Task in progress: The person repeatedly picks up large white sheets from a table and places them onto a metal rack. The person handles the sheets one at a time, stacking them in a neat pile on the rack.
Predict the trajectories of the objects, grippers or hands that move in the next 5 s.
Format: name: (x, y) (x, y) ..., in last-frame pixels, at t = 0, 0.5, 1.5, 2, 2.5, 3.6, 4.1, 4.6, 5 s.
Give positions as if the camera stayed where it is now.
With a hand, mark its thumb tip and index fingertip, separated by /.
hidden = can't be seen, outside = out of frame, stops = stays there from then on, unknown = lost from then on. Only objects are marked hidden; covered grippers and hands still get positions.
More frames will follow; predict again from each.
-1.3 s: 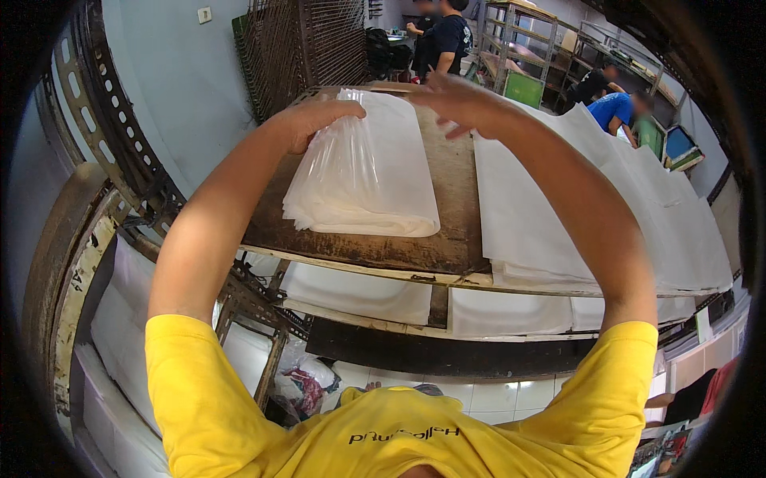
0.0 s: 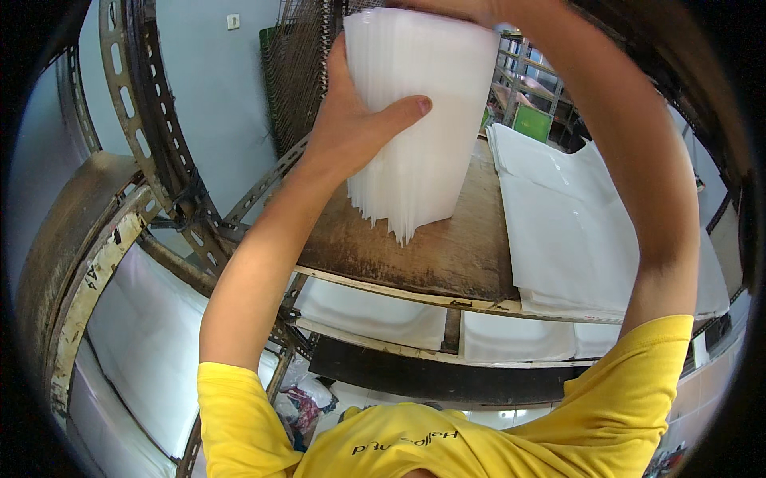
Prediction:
folded stack of white plastic sheets: (416, 125) (418, 122) (421, 125) (438, 133) (455, 126) (407, 141) (388, 190) (390, 173) (395, 185)
left hand: (428, 104)/(351, 37) (425, 109)/(356, 42) (349, 70)/(375, 66) (415, 150)/(414, 123) (474, 157)/(461, 120) (357, 122)/(352, 128) (341, 162)/(335, 158) (337, 166)/(312, 142) (397, 169)/(401, 154)
right hand: outside outside outside (477, 152)/(522, 82) (426, 171)/(510, 108) (436, 112)/(454, 87) (382, 180)/(369, 163) (430, 159)/(429, 147) (432, 167)/(430, 145)

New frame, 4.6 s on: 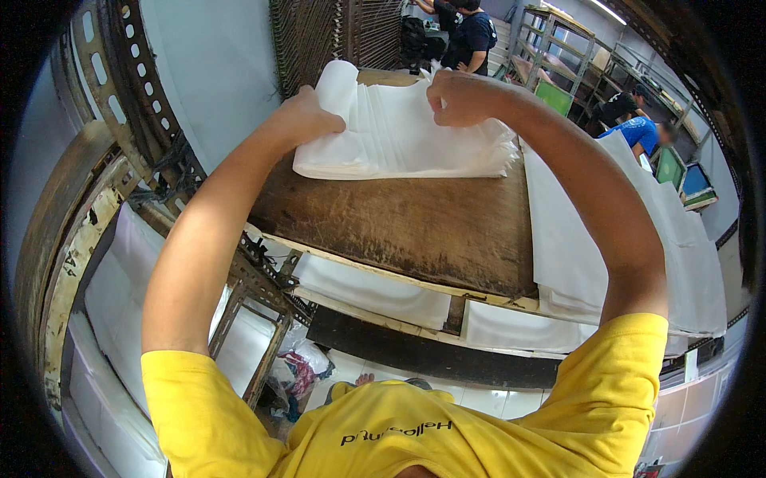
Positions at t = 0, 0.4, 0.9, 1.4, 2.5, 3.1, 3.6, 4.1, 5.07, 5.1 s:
folded stack of white plastic sheets: (397, 137) (402, 152) (371, 134) (370, 134) (429, 141) stops
wide stack of white plastic sheets: (577, 241) (577, 241) (577, 241) (577, 241) (577, 241) (595, 265) (605, 256) (616, 247) (628, 255) (630, 247)
left hand: (338, 127)/(312, 100) (406, 134)/(411, 118) (286, 126)/(280, 116) (319, 142)/(306, 124) (359, 137)/(359, 104) (534, 315)/(561, 257) (549, 297)/(563, 254) (536, 259)/(560, 244) (570, 231)/(560, 169) (572, 215)/(561, 155)
right hand: (443, 126)/(442, 112) (445, 135)/(444, 111) (456, 136)/(445, 121) (459, 138)/(449, 122) (516, 107)/(510, 88) (644, 257)/(654, 244) (645, 271)/(656, 253) (649, 271)/(652, 253) (682, 283)/(698, 233) (685, 274)/(701, 226)

